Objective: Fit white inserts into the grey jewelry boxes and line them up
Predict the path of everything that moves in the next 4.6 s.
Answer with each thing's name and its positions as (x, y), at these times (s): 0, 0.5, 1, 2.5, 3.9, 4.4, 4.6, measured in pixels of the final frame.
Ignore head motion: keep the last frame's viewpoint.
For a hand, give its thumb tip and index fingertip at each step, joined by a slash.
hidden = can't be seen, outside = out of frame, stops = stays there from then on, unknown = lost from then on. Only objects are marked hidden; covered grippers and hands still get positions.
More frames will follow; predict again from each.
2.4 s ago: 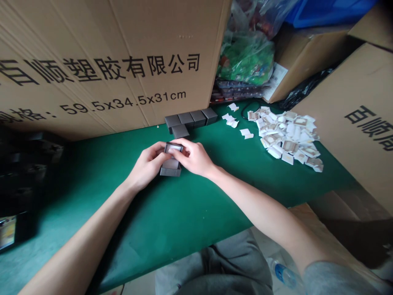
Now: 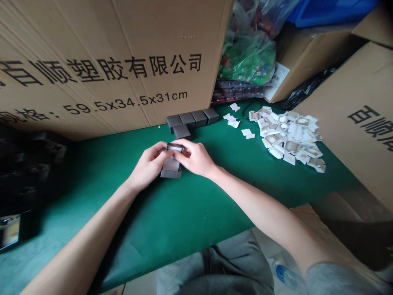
white box insert: hidden hidden hidden (225, 115) (196, 129) stops
right hand: (173, 153)/(170, 147) (174, 145)/(173, 143) (234, 114)/(232, 108) (230, 120)/(227, 105) (195, 132)/(193, 133) (192, 136)/(195, 128) (192, 137)/(195, 123)

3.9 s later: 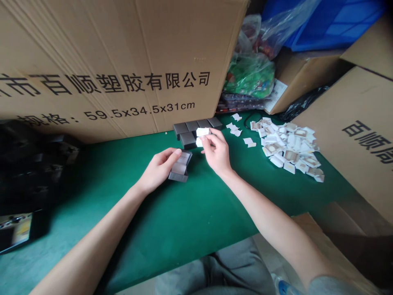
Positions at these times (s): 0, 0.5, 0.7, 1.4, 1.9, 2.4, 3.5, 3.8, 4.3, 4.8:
grey hinged jewelry box: (181, 166) (181, 166) (181, 166) (180, 167) (181, 166) (181, 167) (180, 166) (180, 162) (180, 159) (181, 157)
white box insert: (203, 136) (205, 135) (204, 135) (203, 137) (200, 140) (203, 140) (200, 139) (199, 141) (195, 145) (188, 151)
left hand: (182, 150)/(184, 158) (182, 150)/(184, 159) (183, 150)/(184, 158) (182, 151)/(185, 158) (183, 151)/(185, 158) (182, 150)/(184, 158) (182, 150)/(184, 158) (181, 148)/(183, 155) (180, 148)/(182, 152) (179, 148)/(183, 141)
right hand: (202, 139)/(200, 140) (199, 142)/(202, 136) (198, 143)/(202, 130) (197, 144)/(205, 132) (197, 146)/(200, 132) (198, 146)/(200, 131) (196, 144)/(198, 128) (196, 146)/(196, 130) (193, 150)/(193, 134) (187, 158)/(185, 141)

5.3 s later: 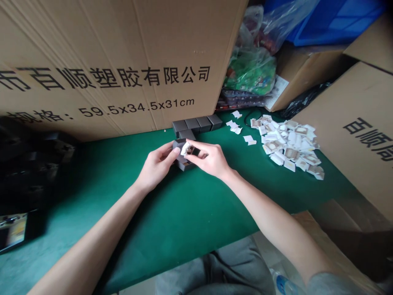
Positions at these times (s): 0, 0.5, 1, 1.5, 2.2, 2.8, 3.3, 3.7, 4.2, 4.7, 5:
white box insert: (187, 150) (187, 149) (186, 149) (186, 149) (185, 150) (184, 151) (183, 153) (184, 155) (186, 156) (188, 159) (188, 160)
left hand: (181, 149)/(185, 143) (185, 152)/(185, 147) (183, 150)/(186, 150) (185, 153)/(189, 146) (184, 153)/(186, 147) (184, 155)/(182, 142) (185, 156)/(184, 145) (183, 157)/(185, 144) (187, 159)/(184, 143) (187, 162)/(184, 144) (186, 162)/(184, 144)
right hand: (187, 156)/(185, 141) (187, 157)/(189, 146) (187, 157)/(187, 148) (187, 157)/(187, 147) (186, 157)/(186, 148) (190, 147)/(188, 147) (187, 153)/(185, 150) (188, 154)/(186, 152) (189, 154)/(187, 150) (190, 158)/(187, 156) (192, 161)/(189, 160)

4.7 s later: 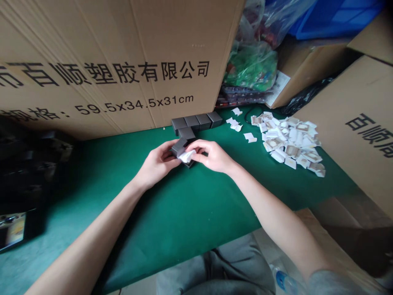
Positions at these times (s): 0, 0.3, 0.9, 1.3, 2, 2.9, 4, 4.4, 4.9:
white box insert: (187, 157) (188, 158) (188, 159) (189, 158) (191, 155) (188, 155) (184, 157) (181, 157) (178, 157)
left hand: (187, 160)/(183, 142) (185, 160)/(183, 141) (184, 160)/(183, 141) (184, 161)/(182, 141) (185, 160)/(182, 142) (189, 163)/(182, 138) (187, 165)/(178, 131) (187, 167)/(181, 132) (181, 167)/(178, 132)
right hand: (189, 156)/(186, 154) (191, 159)/(188, 158) (193, 161)/(186, 158) (185, 166)/(185, 157) (189, 161)/(187, 155) (183, 166)/(189, 154) (191, 158)/(187, 157) (186, 162)/(185, 161) (187, 158)/(184, 158)

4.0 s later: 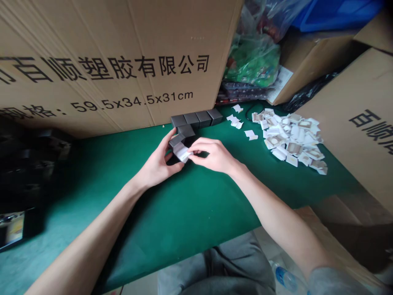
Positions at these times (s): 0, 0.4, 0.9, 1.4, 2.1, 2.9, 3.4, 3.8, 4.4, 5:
white box insert: (184, 155) (180, 155) (177, 155) (175, 155) (175, 155) (175, 155) (178, 157) stops
left hand: (187, 164)/(177, 129) (187, 165)/(180, 130) (180, 165)/(177, 130) (179, 165)/(175, 129) (180, 165)/(176, 130) (180, 163)/(176, 130) (182, 165)/(178, 131) (180, 159)/(181, 139) (181, 161)/(180, 142) (181, 165)/(182, 138)
right hand: (190, 156)/(186, 155) (185, 160)/(184, 159) (186, 156)/(184, 156) (186, 155)/(182, 154) (184, 159)/(179, 162) (185, 159)/(179, 162) (188, 151)/(186, 155) (187, 153)/(186, 157) (186, 152)/(194, 163) (178, 168)/(190, 170)

